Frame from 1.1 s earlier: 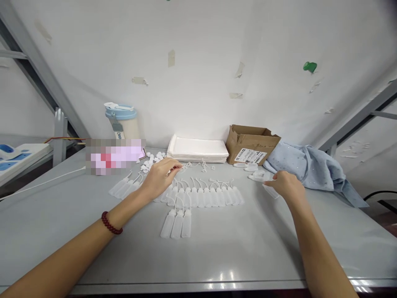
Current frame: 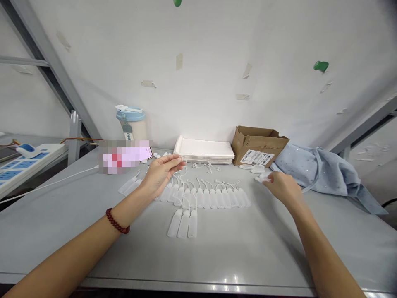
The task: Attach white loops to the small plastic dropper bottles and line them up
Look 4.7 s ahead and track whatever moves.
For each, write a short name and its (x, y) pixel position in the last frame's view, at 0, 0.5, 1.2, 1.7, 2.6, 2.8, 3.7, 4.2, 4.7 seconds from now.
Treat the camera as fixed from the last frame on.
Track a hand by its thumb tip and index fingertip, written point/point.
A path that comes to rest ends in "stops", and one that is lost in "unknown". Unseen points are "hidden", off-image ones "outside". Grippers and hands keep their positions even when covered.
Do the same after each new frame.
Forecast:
small translucent dropper bottle: (262, 177) (213, 204) (215, 207) (215, 202) (217, 201) (217, 203) (203, 230) (200, 228) (201, 226)
white plastic loop: (183, 161) (207, 187) (212, 190) (213, 187) (217, 182) (216, 184) hidden hidden hidden
left hand: (181, 158)/(181, 158) (205, 186)/(205, 187) (211, 197)/(220, 200) (207, 195)/(220, 196) (216, 209)/(219, 189) (218, 214)/(220, 194) (205, 241)/(205, 225) (200, 239)/(198, 226) (202, 240)/(200, 222)
right hand: (266, 183)/(266, 182) (213, 198)/(211, 193) (210, 205)/(211, 196) (214, 199)/(214, 189) (217, 195)/(219, 192) (217, 195)/(217, 194) (222, 187)/(223, 197) (222, 185)/(223, 195) (210, 221)/(215, 224)

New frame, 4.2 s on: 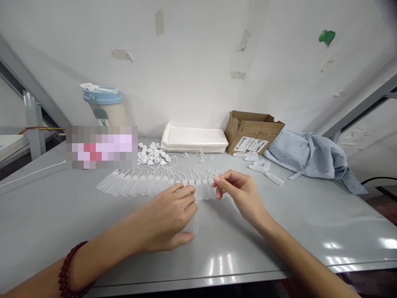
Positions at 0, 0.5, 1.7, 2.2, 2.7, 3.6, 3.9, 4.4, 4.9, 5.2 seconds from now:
small translucent dropper bottle: hidden hidden hidden (262, 163) (253, 167) (210, 180) (203, 190) (204, 195) stops
white plastic loop: hidden hidden hidden hidden hidden (188, 171) (196, 180) (200, 180) stops
left hand: (192, 234)/(189, 220) (194, 235)/(191, 216) (178, 174)/(180, 176) (180, 155)/(185, 156) (189, 157)/(188, 153) (186, 171)/(186, 168) (195, 183)/(202, 184) (199, 189)/(206, 190) (200, 189)/(204, 190) (199, 187)/(203, 190)
right hand: (215, 176)/(216, 186) (202, 215)/(208, 217) (217, 187)/(220, 190) (262, 166)/(259, 160) (261, 173)/(256, 168) (213, 185)/(209, 175) (204, 197)/(201, 182) (204, 202)/(200, 182) (204, 202)/(206, 184) (203, 202)/(205, 184)

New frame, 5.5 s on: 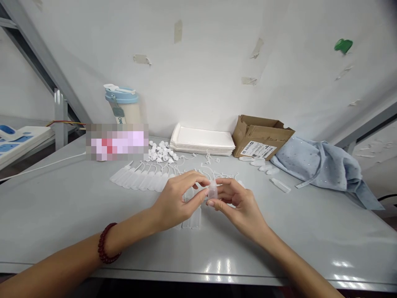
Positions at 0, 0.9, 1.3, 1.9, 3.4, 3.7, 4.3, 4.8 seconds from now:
small translucent dropper bottle: (213, 192) (212, 199) (212, 202) (204, 217) stops
small translucent dropper bottle: (280, 185) (280, 185) (280, 185) (280, 185) (280, 185) (278, 183) (276, 180) (257, 168)
white plastic loop: (210, 175) (213, 178) (213, 182) hidden (206, 196) stops
left hand: (206, 190)/(213, 187) (216, 212)/(214, 192) (215, 216)/(216, 192) (207, 230)/(207, 212) (198, 185)/(197, 183) (175, 160)/(180, 161) (179, 158)/(185, 159) (182, 152)/(183, 153)
right hand: (209, 201)/(213, 184) (207, 200)/(218, 190) (212, 190)/(218, 194) (231, 171)/(230, 187) (239, 166)/(237, 182) (257, 173)/(262, 168) (279, 188)/(277, 183) (252, 170)/(252, 164)

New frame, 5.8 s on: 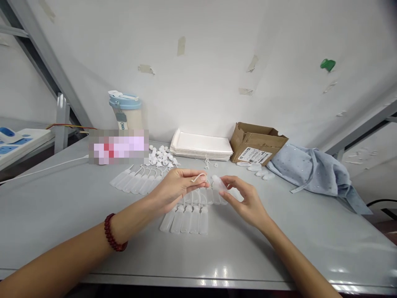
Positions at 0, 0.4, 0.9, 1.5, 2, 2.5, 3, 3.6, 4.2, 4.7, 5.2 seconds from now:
small translucent dropper bottle: (219, 185) (215, 192) (214, 192) (215, 197) (216, 196) (218, 192) (219, 205) (213, 221) stops
white plastic loop: (198, 176) (208, 183) (210, 182) (209, 190) (211, 186) (216, 177) (220, 187) hidden hidden (213, 201) (213, 201)
left hand: (208, 176)/(209, 177) (211, 184)/(213, 185) (214, 184)/(219, 188) (218, 191)/(223, 194) (217, 193)/(222, 195) (211, 188)/(219, 188) (220, 218)/(228, 195) (213, 234)/(218, 218) (214, 236)/(213, 222) (213, 212)/(214, 205) (189, 171)/(191, 174)
right hand: (222, 191)/(219, 183) (217, 200)/(213, 191) (216, 200)/(215, 192) (216, 204)/(212, 196) (215, 203)/(213, 183) (215, 197)/(220, 186) (213, 206)/(218, 195) (229, 183)/(234, 186) (219, 213)/(220, 213) (219, 207)/(223, 210) (247, 171)/(246, 174)

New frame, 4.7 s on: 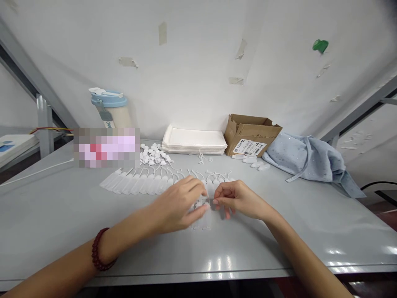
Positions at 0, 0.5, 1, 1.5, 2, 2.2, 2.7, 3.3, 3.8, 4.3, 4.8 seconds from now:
small translucent dropper bottle: hidden hidden hidden hidden (262, 166) (265, 168) (264, 168) (267, 168) (224, 181) (213, 190) (212, 192)
white plastic loop: hidden hidden hidden hidden hidden hidden (171, 156) (176, 155) (193, 175) (200, 181) (197, 180)
left hand: (205, 207)/(206, 200) (181, 168)/(183, 170) (164, 158)/(170, 162) (161, 167)/(174, 165) (160, 168)/(174, 165) (160, 167)/(173, 166) (163, 164)/(174, 160) (179, 161)/(179, 165) (201, 184)/(203, 186) (206, 192)/(207, 188) (207, 192)/(208, 189)
right hand: (212, 202)/(217, 205) (240, 163)/(240, 166) (254, 166)/(249, 159) (256, 168)/(248, 162) (261, 167)/(253, 162) (271, 170)/(260, 162) (271, 173)/(260, 163) (271, 173)/(264, 165) (217, 183)/(213, 174) (210, 194)/(203, 182) (210, 198)/(204, 182)

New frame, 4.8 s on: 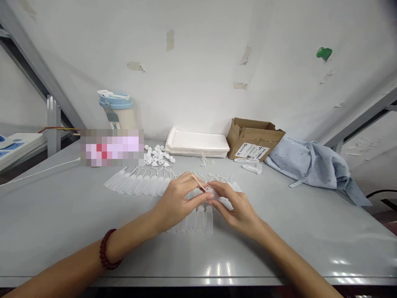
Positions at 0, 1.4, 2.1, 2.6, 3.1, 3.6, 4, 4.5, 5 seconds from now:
small translucent dropper bottle: (215, 195) (222, 220) (216, 207) (218, 224) (215, 226) (216, 226) (217, 220) (217, 223) (217, 223)
white plastic loop: (200, 183) (223, 199) (216, 187) (221, 205) (217, 203) stops
left hand: (210, 195)/(210, 192) (223, 233)/(228, 210) (218, 217)/(220, 196) (220, 240)/(227, 217) (220, 240)/(220, 222) (220, 241)/(222, 219) (220, 232)/(221, 214) (199, 168)/(205, 168) (196, 166)/(200, 167)
right hand: (212, 202)/(207, 185) (236, 202)/(226, 199) (226, 220)/(222, 218) (226, 208)/(224, 215) (224, 217)/(224, 222) (225, 216)/(222, 221) (230, 208)/(228, 213) (256, 169)/(251, 165) (256, 174)/(251, 169)

